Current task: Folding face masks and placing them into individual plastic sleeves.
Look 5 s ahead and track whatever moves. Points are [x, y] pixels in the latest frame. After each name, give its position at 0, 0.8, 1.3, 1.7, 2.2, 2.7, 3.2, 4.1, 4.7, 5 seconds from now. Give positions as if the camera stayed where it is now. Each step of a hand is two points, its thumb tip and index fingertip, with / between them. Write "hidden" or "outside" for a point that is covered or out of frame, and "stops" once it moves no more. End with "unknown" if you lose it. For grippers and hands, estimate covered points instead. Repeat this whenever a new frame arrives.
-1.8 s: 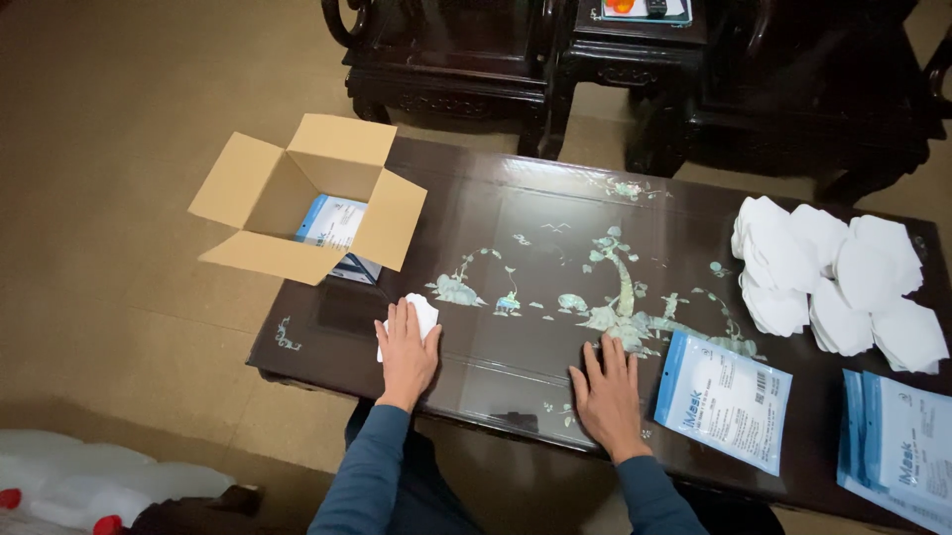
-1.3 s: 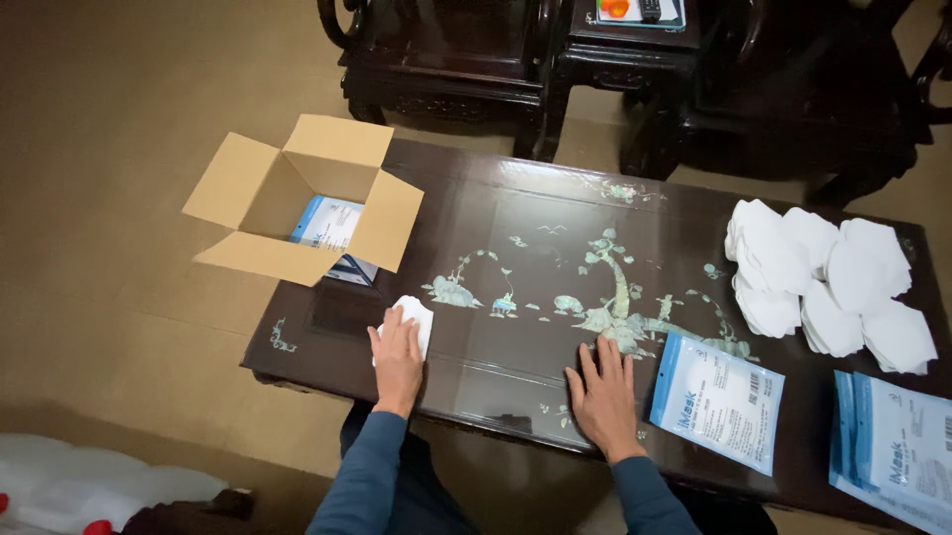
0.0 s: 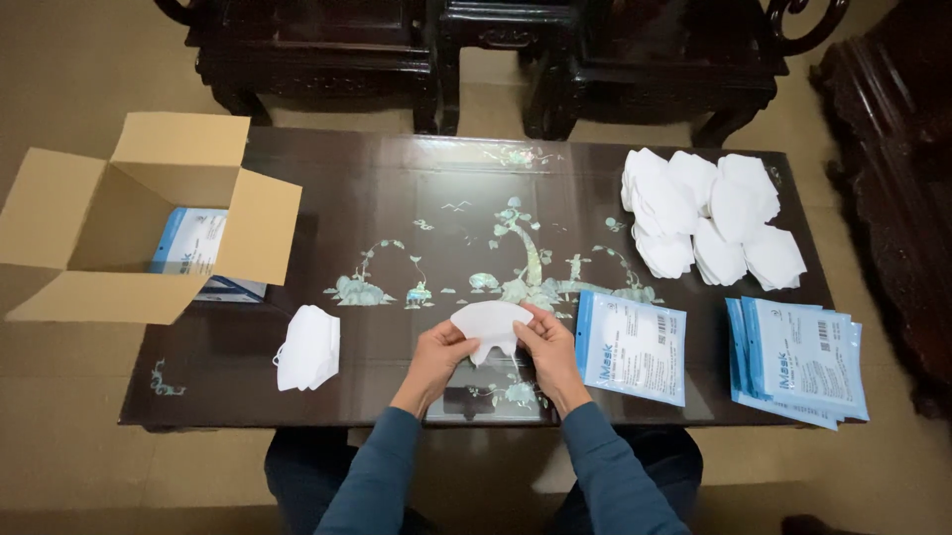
blue and clear plastic mask sleeve: [631, 348] [631, 348] [631, 348] [631, 348] [631, 348] [584, 344] [555, 343] [542, 344] [510, 350] [510, 348]
white folded face mask: [492, 325] [483, 322] [458, 316] [491, 339] [473, 340] [479, 342] [490, 351] [505, 356] hidden hidden
left hand: [487, 340]/[480, 320] [485, 348]/[476, 322] [465, 337]/[462, 335] [494, 369]/[493, 358] [473, 324]/[478, 326] [478, 330]/[482, 338] [485, 340]/[492, 343] [499, 341]/[514, 353] [503, 344]/[503, 349] [483, 344]/[480, 349]
right hand: [516, 325]/[522, 307] [497, 348]/[502, 323] [511, 335]/[523, 322] [499, 338]/[495, 349] [557, 328]/[577, 314] [538, 354]/[561, 342] [525, 357]/[528, 356] [519, 363]/[521, 365] [554, 338]/[578, 322] [535, 349]/[539, 335]

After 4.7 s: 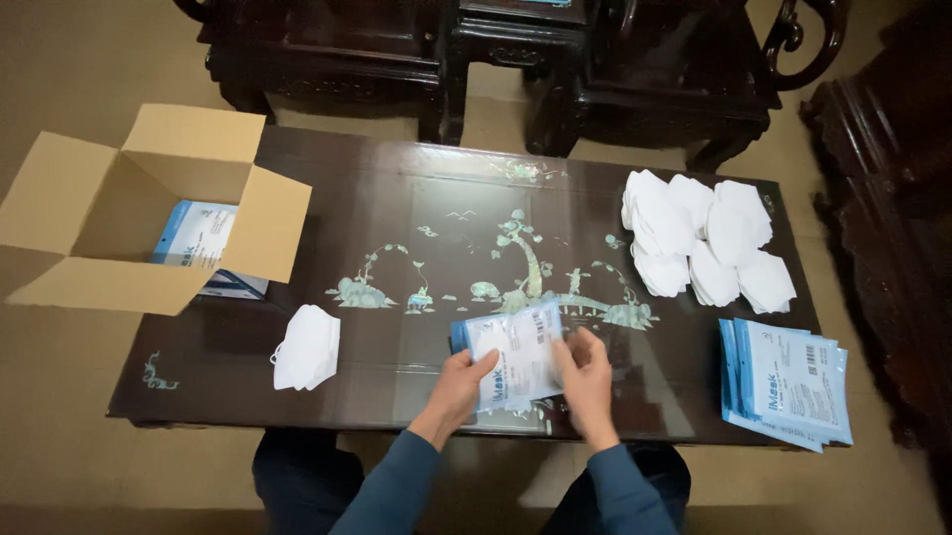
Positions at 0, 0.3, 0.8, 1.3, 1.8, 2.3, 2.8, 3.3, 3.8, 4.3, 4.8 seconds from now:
blue and clear plastic mask sleeve: [509, 357] [509, 355] [500, 353] [488, 352] [491, 356] [523, 332] [493, 348] [516, 359] [639, 368] stops
left hand: [502, 350]/[502, 355] [481, 350]/[478, 355] [480, 356]/[452, 330] [472, 351]/[437, 315] [463, 344]/[424, 314] [482, 338]/[466, 302] [457, 328]/[471, 320] [460, 339]/[448, 312] [449, 347]/[431, 313] [439, 344]/[425, 316] [325, 337]/[280, 328]
right hand: [553, 347]/[576, 333] [534, 357]/[538, 344] [514, 359]/[536, 338] [488, 380]/[500, 340] [478, 411]/[497, 347] [528, 359]/[526, 347] [520, 381]/[499, 341] [484, 358]/[499, 328] [610, 362]/[623, 333] [504, 358]/[512, 324] [493, 357]/[505, 325]

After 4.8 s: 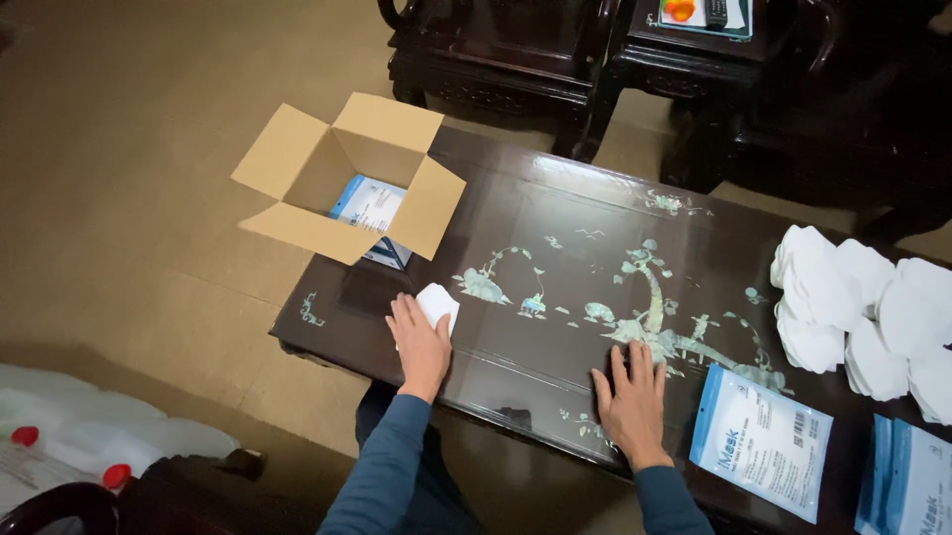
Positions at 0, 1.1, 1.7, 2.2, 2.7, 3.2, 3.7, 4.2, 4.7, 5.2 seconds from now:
blue and clear plastic mask sleeve: [760, 441] [760, 441] [760, 441] [760, 441] [760, 441] [760, 441] [760, 441] [735, 420] [638, 362] [638, 361]
white folded face mask: [431, 314] [434, 314] [570, 345] [594, 329] [585, 370] [576, 369] [574, 363] [580, 369] stops
left hand: [444, 314]/[409, 296] [432, 318]/[426, 317] [560, 330]/[552, 315] [580, 346]/[574, 345] [574, 353]/[579, 349] [574, 340]/[574, 342] [578, 347]/[575, 350] [583, 352]/[580, 357] [574, 349]/[577, 350] [582, 351]/[581, 362]
right hand: [595, 377]/[615, 349] [597, 377]/[614, 350] [579, 361]/[581, 356] [593, 359]/[594, 359] [604, 359]/[606, 349] [589, 356]/[591, 357] [659, 370]/[669, 365] [673, 410]/[709, 403] [598, 391]/[609, 368] [614, 371]/[617, 372]

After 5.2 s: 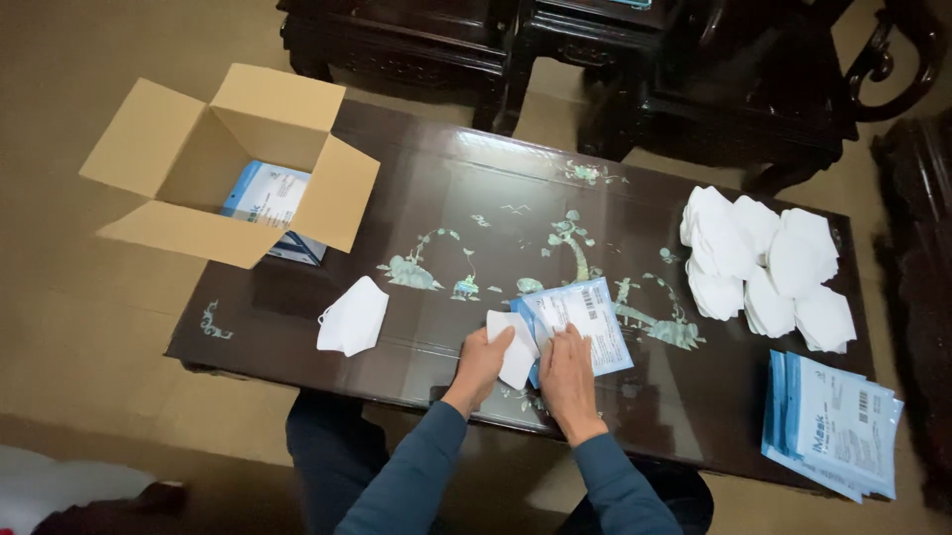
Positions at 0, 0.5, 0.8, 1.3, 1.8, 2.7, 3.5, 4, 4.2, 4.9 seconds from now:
blue and clear plastic mask sleeve: [570, 331] [570, 334] [560, 340] [550, 358] [547, 355] [542, 353] [668, 385] stops
left hand: [516, 329]/[516, 340] [531, 333]/[527, 342] [532, 306]/[555, 325] [542, 354]/[530, 349] [521, 349]/[513, 348] [515, 355]/[520, 327] [475, 338]/[464, 309] [474, 337]/[461, 309] [472, 336]/[460, 311] [371, 321]/[335, 302]
right hand: [548, 345]/[551, 345] [542, 346]/[547, 349] [532, 359]/[538, 361] [579, 350]/[593, 336] [566, 359]/[572, 351] [524, 363]/[530, 334] [654, 387]/[655, 366] [524, 355]/[538, 327] stops

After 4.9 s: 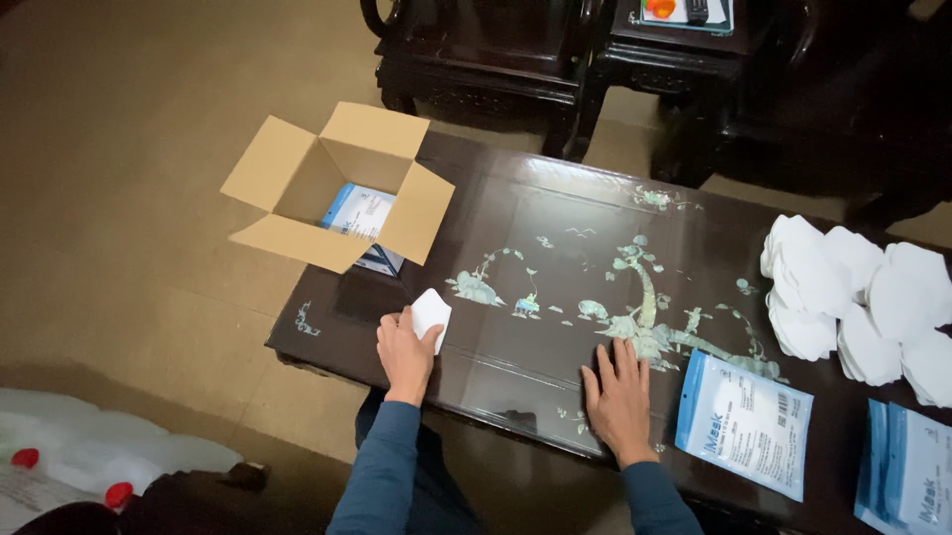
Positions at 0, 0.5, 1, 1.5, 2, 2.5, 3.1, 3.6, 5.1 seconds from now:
blue and clear plastic mask sleeve: [744, 424] [744, 424] [744, 424] [744, 424] [744, 424] [744, 424] [744, 424] [744, 424] [662, 386]
white folded face mask: [425, 320] [427, 319] [470, 328] [562, 361] [586, 325] [585, 334] [565, 363] [570, 359] hidden
left hand: [438, 327]/[408, 307] [439, 327]/[413, 320] [459, 326]/[462, 324] [553, 355]/[542, 346] [567, 336]/[560, 332] [570, 351]/[570, 341] [547, 319]/[557, 327] [584, 355]/[572, 340] unknown
right hand: [585, 372]/[599, 346] [586, 372]/[600, 348] [585, 373]/[599, 350] [583, 356]/[577, 338] [588, 339]/[587, 341] [587, 351]/[589, 344] [583, 351]/[590, 345] [582, 351]/[590, 348] [624, 384]/[629, 390]

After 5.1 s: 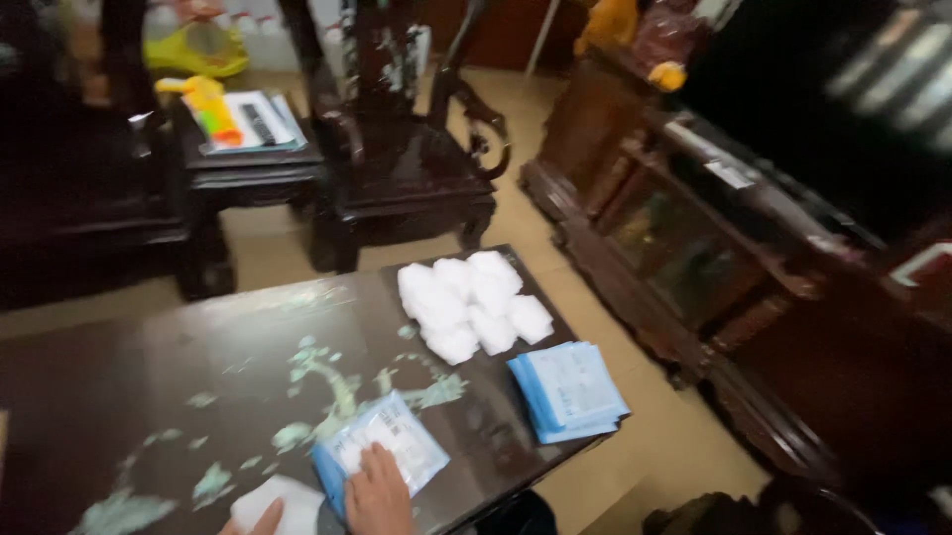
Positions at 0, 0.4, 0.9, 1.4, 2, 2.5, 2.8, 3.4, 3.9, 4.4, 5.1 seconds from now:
blue and clear plastic mask sleeve: [381, 456] [352, 455] [352, 456] [351, 456] [322, 486] [328, 492] [321, 496] [317, 493] [370, 460] [427, 432] [427, 433]
white folded face mask: hidden [276, 509] [308, 505] [316, 498] hidden hidden hidden hidden hidden hidden hidden
right hand: [349, 481]/[358, 482] [324, 494]/[336, 481] [336, 481]/[342, 478] [329, 486]/[341, 480] [314, 528]/[318, 523] [359, 476]/[360, 461] [349, 487]/[355, 467] [312, 502]/[312, 463] [365, 469]/[365, 435] [410, 444]/[409, 414] [298, 511]/[296, 472]

